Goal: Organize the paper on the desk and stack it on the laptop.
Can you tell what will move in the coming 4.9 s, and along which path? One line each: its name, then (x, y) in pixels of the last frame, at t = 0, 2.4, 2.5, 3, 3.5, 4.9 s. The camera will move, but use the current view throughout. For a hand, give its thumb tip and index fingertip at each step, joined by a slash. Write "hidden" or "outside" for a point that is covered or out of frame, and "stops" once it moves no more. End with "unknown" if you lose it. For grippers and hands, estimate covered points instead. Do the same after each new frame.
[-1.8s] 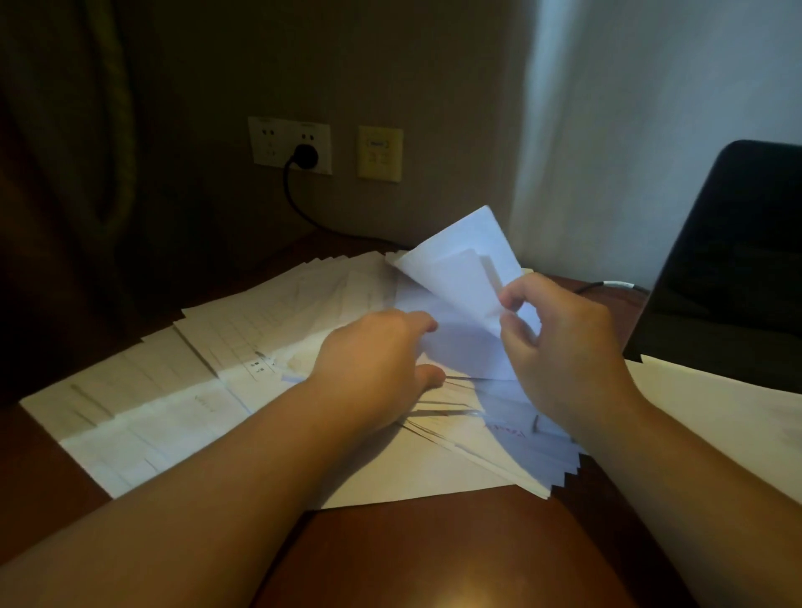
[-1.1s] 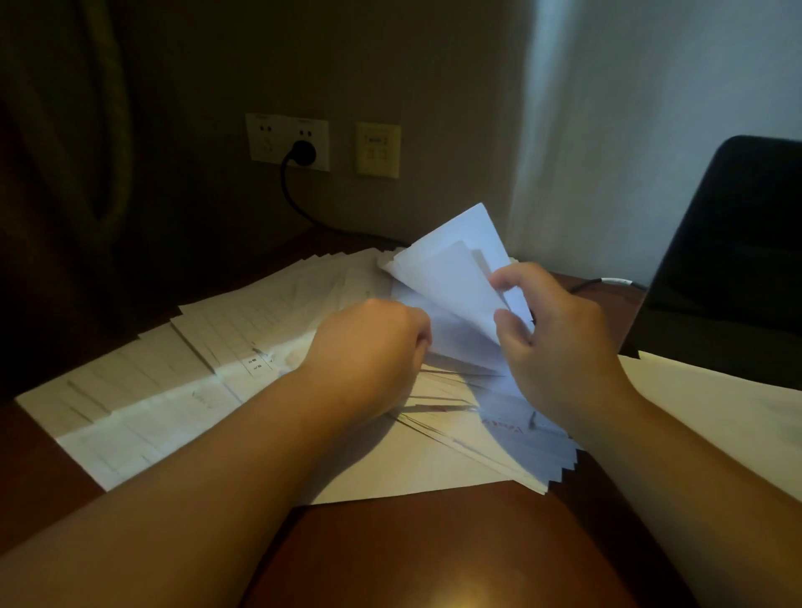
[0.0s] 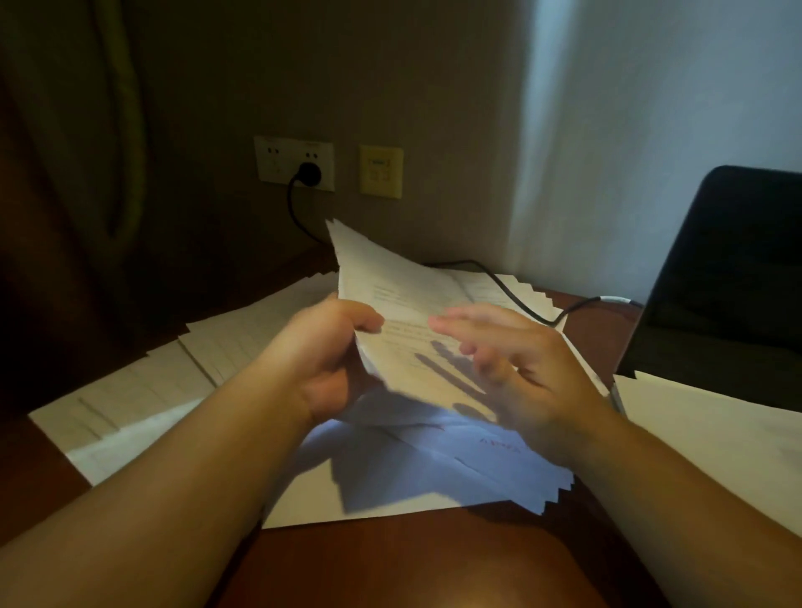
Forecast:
thin bunch of printed sheets: (420, 320) (502, 246) (502, 253) (521, 227) (679, 351) outside
left hand: (383, 333)/(394, 304) (695, 605)/(655, 605) outside/(686, 606) outside outside outside/(784, 566)
right hand: (483, 341)/(425, 314) (534, 329)/(528, 291) (536, 329)/(531, 287) (547, 309)/(545, 268) (739, 456)/(755, 408) outside

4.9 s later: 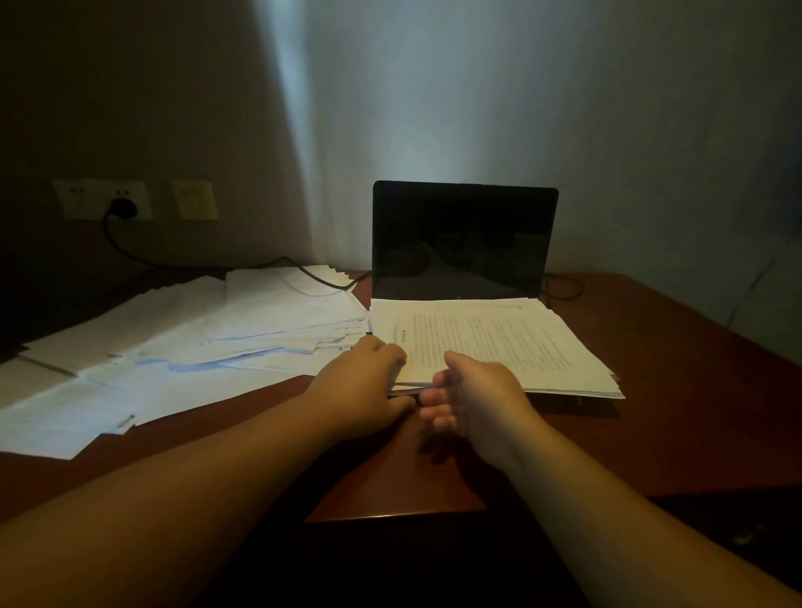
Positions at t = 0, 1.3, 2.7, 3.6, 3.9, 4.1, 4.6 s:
thick stack of printed papers: (514, 376) (496, 347) (448, 277) (444, 308) (438, 301) (429, 282) (367, 270)
left hand: (418, 393)/(409, 349) (392, 315)/(385, 327) (355, 268)/(342, 238) (368, 287)/(333, 246) (356, 283)/(326, 255) (344, 293)/(331, 299) (335, 269)/(333, 265)
right hand: (447, 355)/(429, 382) (427, 361)/(421, 351) (528, 267)/(542, 254) (533, 297)/(545, 279) (536, 287)/(546, 273) (522, 288)/(527, 278) (499, 289)/(506, 267)

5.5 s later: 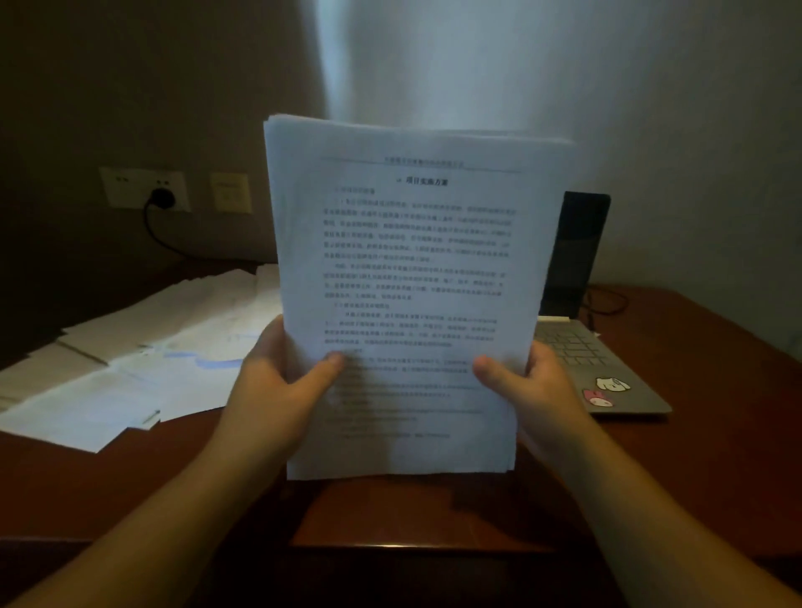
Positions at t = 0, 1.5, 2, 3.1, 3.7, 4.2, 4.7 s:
thick stack of printed papers: (411, 298) (478, 307) (513, 339) (498, 357) (431, 318) stops
left hand: (342, 342)/(325, 301) (357, 286)/(363, 286) (399, 352)/(406, 321) (413, 372)/(407, 342) (304, 313)/(300, 296) (260, 290)/(252, 261) (268, 296)/(240, 244)
right hand: (482, 359)/(479, 330) (566, 363)/(560, 351) (596, 356)/(593, 348) (569, 329)/(573, 305) (336, 320)/(326, 293) (297, 317)/(284, 284) (294, 327)/(291, 256)

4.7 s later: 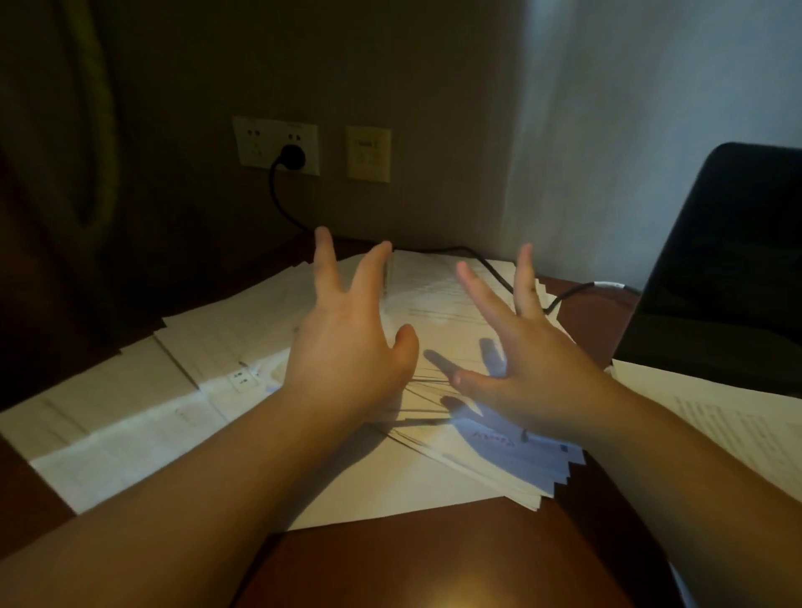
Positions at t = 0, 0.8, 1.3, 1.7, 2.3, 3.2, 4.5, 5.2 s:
thin bunch of printed sheets: (445, 313) (445, 313) (457, 302) (449, 288) (446, 305) (453, 290) (467, 270) (444, 312)
left hand: (415, 321)/(388, 236) (391, 342)/(409, 305) (430, 352)/(423, 321) (424, 359)/(420, 348) (420, 321)/(406, 270) (411, 346)/(418, 351) (422, 361)/(424, 347) (421, 320)/(430, 311)
right hand: (450, 378)/(462, 265) (441, 389)/(434, 377) (503, 315)/(495, 277) (480, 335)/(465, 301) (480, 343)/(459, 335) (476, 332)/(462, 300) (502, 312)/(483, 281) (459, 361)/(433, 322)

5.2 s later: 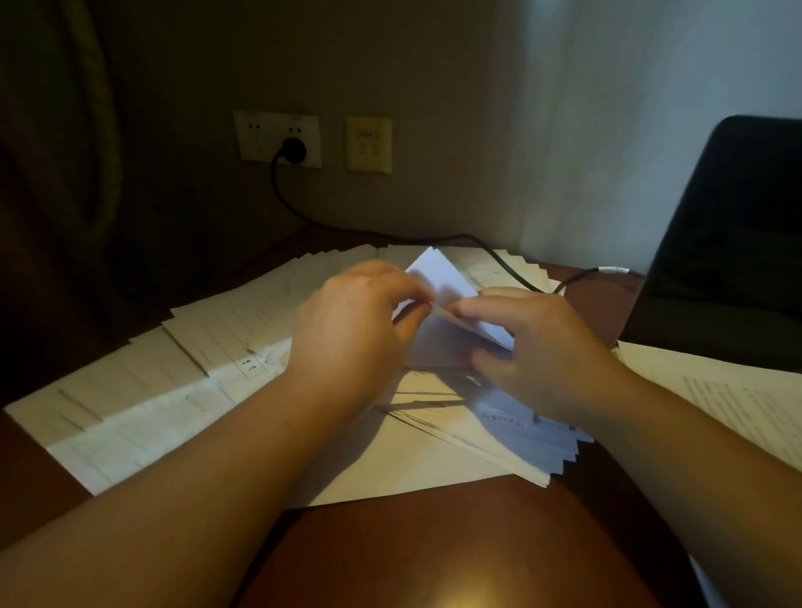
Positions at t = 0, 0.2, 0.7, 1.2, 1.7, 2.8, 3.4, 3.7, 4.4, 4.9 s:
thin bunch of printed sheets: (449, 298) (445, 282) (417, 302) (410, 277) (404, 253) (485, 244) (492, 245) (603, 308) (784, 442) (795, 442)
left hand: (427, 303)/(436, 294) (413, 276)/(399, 244) (373, 323)/(383, 291) (376, 297)/(381, 222) (337, 290)/(345, 190) (353, 395)/(279, 312) (378, 414)/(330, 368) (548, 376)/(496, 264) (759, 564)/(675, 457) outside/(744, 512)
right hand: (465, 344)/(439, 305) (475, 318)/(452, 260) (451, 340)/(427, 272) (460, 312)/(472, 238) (457, 292)/(458, 230) (654, 430)/(699, 340) (775, 474)/(759, 387) outside outside outside

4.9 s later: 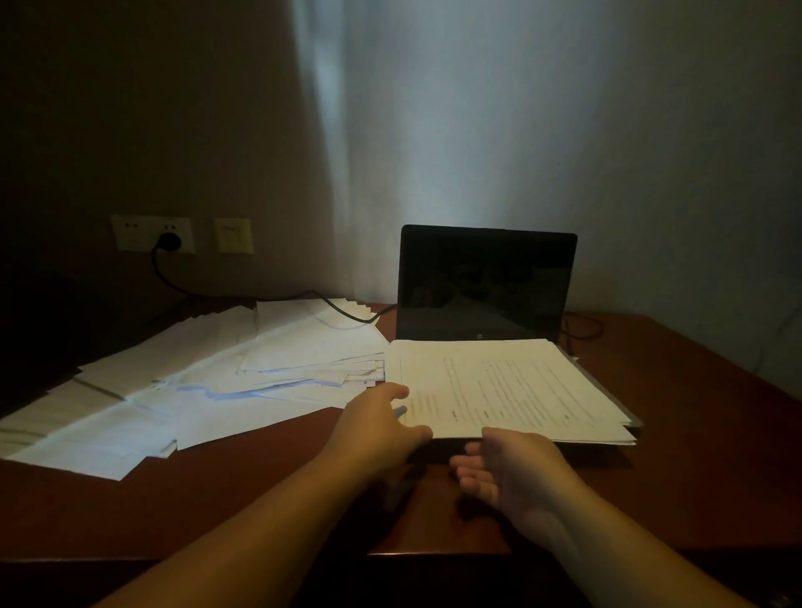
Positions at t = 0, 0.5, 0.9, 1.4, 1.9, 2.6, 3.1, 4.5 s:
left hand: (430, 427)/(409, 384) (433, 407)/(420, 384) (431, 407)/(421, 388) (322, 365)/(319, 347) (300, 342)/(297, 324) (300, 353)/(284, 310) (281, 358)/(287, 360) (265, 357)/(290, 348)
right hand: (481, 433)/(462, 454) (483, 431)/(470, 434) (447, 425)/(442, 436) (354, 360)/(344, 353) (323, 323)/(316, 307) (293, 357)/(292, 299) (308, 367)/(299, 337) (311, 350)/(302, 327)

